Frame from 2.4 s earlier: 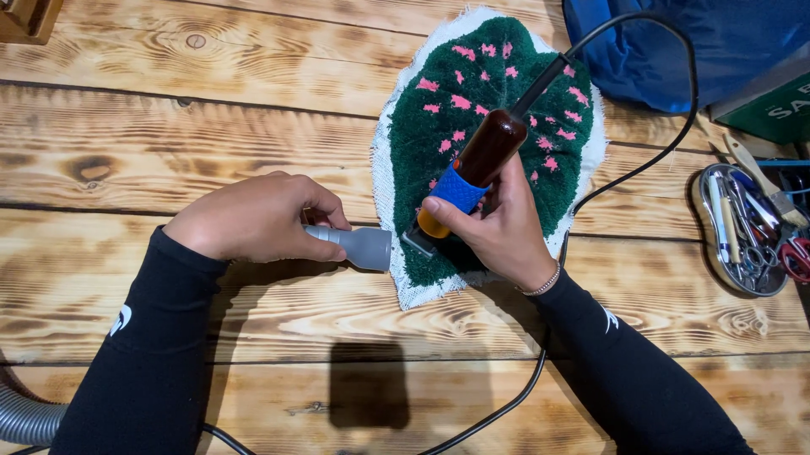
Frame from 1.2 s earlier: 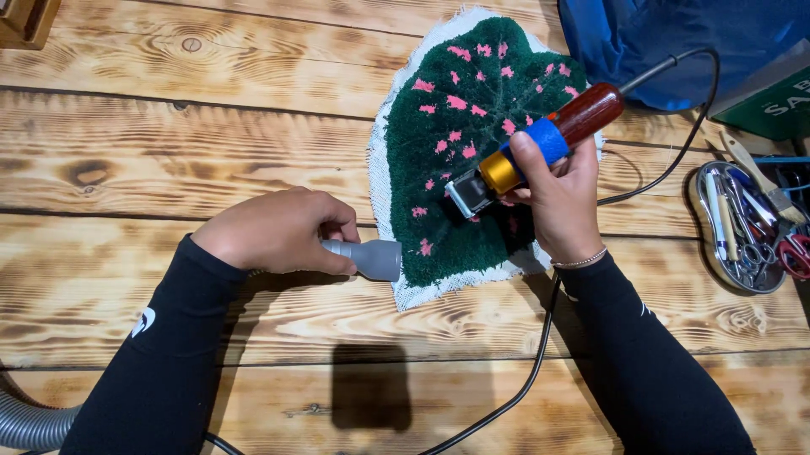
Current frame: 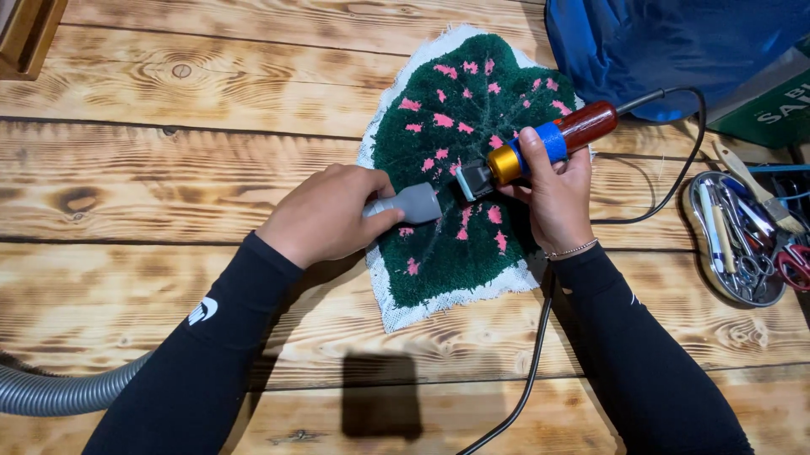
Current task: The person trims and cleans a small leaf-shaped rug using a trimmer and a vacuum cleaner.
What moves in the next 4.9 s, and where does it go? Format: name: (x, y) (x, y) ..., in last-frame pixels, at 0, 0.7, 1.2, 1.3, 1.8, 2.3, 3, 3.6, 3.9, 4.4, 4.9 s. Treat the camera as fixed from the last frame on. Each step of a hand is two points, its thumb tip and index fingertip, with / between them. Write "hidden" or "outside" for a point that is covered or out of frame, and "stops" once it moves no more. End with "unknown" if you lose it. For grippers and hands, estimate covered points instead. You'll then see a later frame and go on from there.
red and gold electric trimmer with blue tape: (539, 147) (487, 166) (462, 171) (470, 167) (470, 170) (446, 169) (482, 175) (465, 187) (460, 188) (475, 177) (461, 186)
gray vacuum nozzle with hose: (409, 206) (349, 245) (352, 248) (349, 247) (341, 244) (343, 244) (346, 251) (349, 253) (346, 252) stops
left hand: (397, 222)/(382, 207) (338, 257)/(330, 236) (344, 261)/(335, 241) (340, 259)/(331, 239) (332, 255)/(319, 237) (335, 255)/(319, 238) (338, 261)/(331, 245) (340, 262)/(333, 248) (338, 262)/(329, 248) (331, 255)/(325, 241) (335, 257)/(329, 242)
right hand: (530, 133)/(544, 131) (463, 166)/(492, 140) (436, 176)/(467, 147) (441, 171)/(477, 143) (442, 176)/(479, 150) (420, 182)/(448, 139) (455, 182)/(486, 155) (430, 194)/(469, 167) (421, 195)/(459, 168) (437, 180)/(480, 157) (422, 190)/(463, 165)

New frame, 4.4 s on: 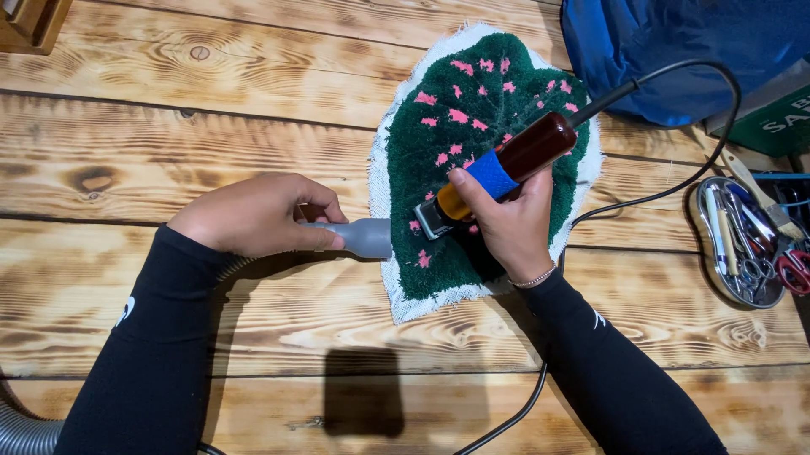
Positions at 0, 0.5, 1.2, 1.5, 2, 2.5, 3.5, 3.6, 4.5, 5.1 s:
red and gold electric trimmer with blue tape: (495, 173) (480, 181) (453, 179) (466, 166) (447, 179) (541, 154) (553, 137) (558, 135) (543, 125) (535, 127)
gray vacuum nozzle with hose: (358, 236) (361, 239) (352, 238) (351, 237) (351, 234) (411, 206) (420, 230) (402, 244) (413, 204) (411, 200)
left hand: (348, 245)/(341, 232) (352, 248)/(344, 232) (342, 246)/(333, 235) (342, 244)/(333, 230) (344, 242)/(333, 227) (395, 213)/(389, 198) (410, 236)/(400, 222) (396, 250)/(384, 231) (404, 215)/(394, 202) (391, 232)/(391, 197)
right hand: (457, 175)/(500, 153) (442, 184)/(484, 160) (410, 190)/(458, 145) (420, 175)/(469, 132) (402, 190)/(449, 137) (535, 133)/(544, 138) (542, 138)/(560, 120) (547, 133)/(564, 124) (527, 133)/(553, 104) (517, 135)/(544, 105)

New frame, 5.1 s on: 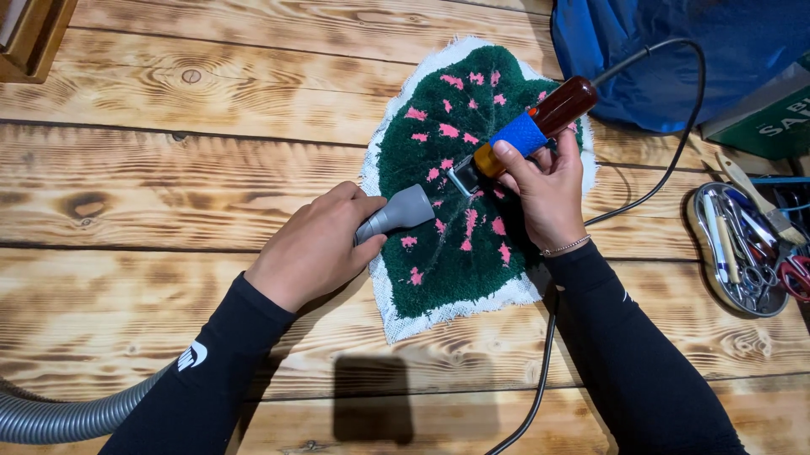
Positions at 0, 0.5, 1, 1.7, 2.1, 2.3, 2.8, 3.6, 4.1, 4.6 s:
red and gold electric trimmer with blue tape: (520, 136) (512, 139) (520, 138) (501, 149) (499, 153) (520, 142) (542, 146) (524, 152) (507, 159) (516, 154)
gray vacuum nozzle with hose: (400, 211) (398, 211) (396, 213) (382, 214) (393, 216) (415, 215) (388, 205) (384, 205) (379, 210) (375, 225)
left hand: (380, 243)/(381, 209) (379, 241)/(379, 205) (375, 240)/(375, 206) (362, 242)/(359, 215) (374, 241)/(372, 214) (394, 244)/(400, 216) (372, 230)/(373, 204) (367, 227)/(369, 202) (355, 230)/(362, 204) (355, 242)/(364, 216)
right hand: (502, 146)/(528, 116) (496, 148)/(517, 124) (505, 145)/(531, 116) (487, 157)/(506, 131) (484, 163)/(504, 134) (505, 149)/(530, 118) (522, 146)/(554, 127) (500, 153)/(535, 131) (488, 159)/(517, 136) (491, 154)/(529, 134)

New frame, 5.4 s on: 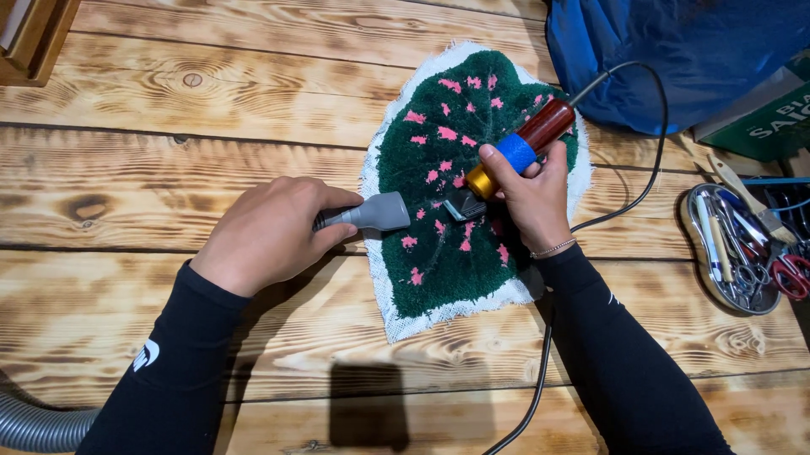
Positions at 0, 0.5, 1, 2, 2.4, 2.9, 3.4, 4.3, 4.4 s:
red and gold electric trimmer with blue tape: (513, 157) (499, 160) (509, 159) (505, 159) (495, 162) (504, 162) (494, 166) stops
right hand: (488, 151)/(522, 140) (475, 156)/(510, 142) (485, 153)/(519, 139) (479, 155)/(516, 141) (470, 156)/(505, 145) (479, 159)/(518, 142) (470, 162)/(504, 146) stops

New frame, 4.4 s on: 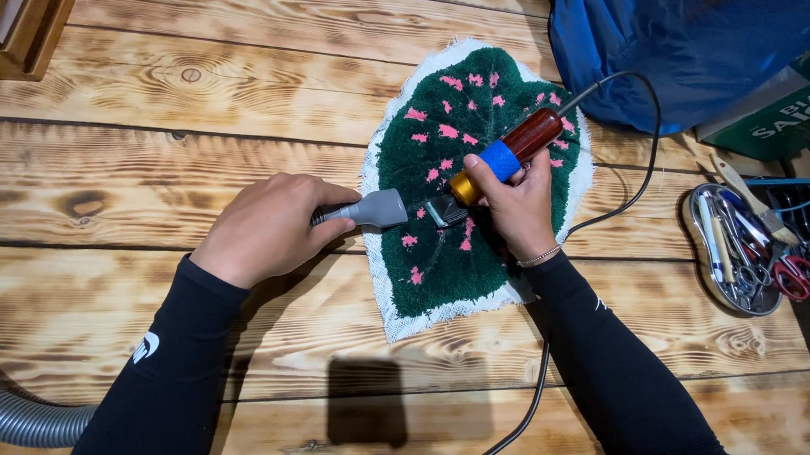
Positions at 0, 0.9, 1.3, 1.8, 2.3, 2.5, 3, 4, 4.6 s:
red and gold electric trimmer with blue tape: (496, 164) (495, 164) (489, 162) (491, 162) (481, 162) (497, 156) (483, 161) (469, 163) (473, 165)
gray vacuum nozzle with hose: (373, 210) (362, 224) (364, 220) (362, 219) (362, 218) (359, 218) (360, 222) (355, 223) (353, 224)
left hand: (354, 225)/(360, 205) (344, 236)/(351, 209) (344, 233)/(351, 206) (343, 233)/(348, 206) (342, 232)/(349, 206) (340, 231)/(345, 203) (341, 234)/(346, 208) (336, 236)/(343, 209) (332, 237)/(340, 210)
right hand: (472, 160)/(506, 144) (471, 159)/(506, 142) (466, 159)/(497, 141) (465, 159)/(501, 144) (453, 161)/(490, 138) (470, 154)/(507, 135) (455, 160)/(494, 141) (441, 167)/(479, 136) (444, 168)/(485, 134)

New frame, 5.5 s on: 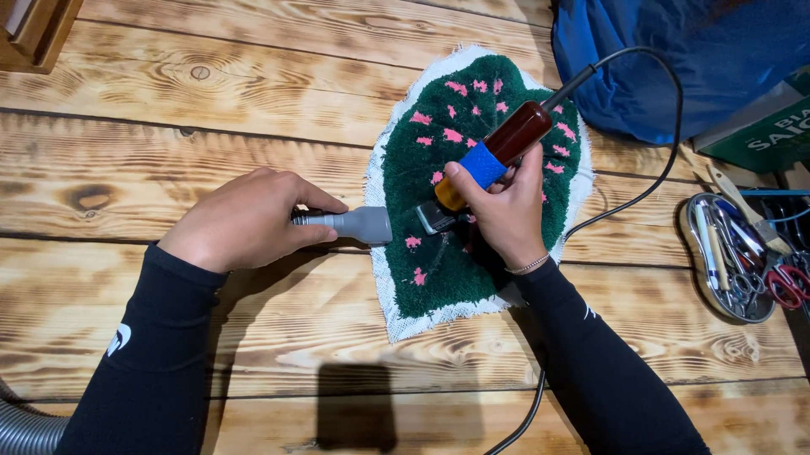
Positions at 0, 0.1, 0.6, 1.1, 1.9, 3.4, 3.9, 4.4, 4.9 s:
red and gold electric trimmer with blue tape: (483, 166) (481, 169) (469, 171) (476, 169) (490, 172) (475, 176) (455, 174) (438, 178) (444, 183)
gray vacuum nozzle with hose: (358, 225) (358, 226) (356, 228) (360, 226) (360, 231) (359, 241) (347, 241) stops
left hand: (338, 238)/(347, 210) (339, 239)/(348, 211) (337, 241)/(346, 214) (339, 241)/(350, 215) (340, 245)/(351, 218) (340, 255)/(348, 231) (327, 255)/(335, 224) (323, 259)/(331, 228) (317, 262)/(324, 231)
right hand: (453, 169)/(498, 136) (450, 171)/(496, 138) (438, 177)/(482, 142) (451, 172)/(488, 141) (467, 174)/(502, 144) (449, 180)/(490, 143) (424, 185)/(468, 139) (410, 192)/(445, 140) (412, 198)/(454, 145)

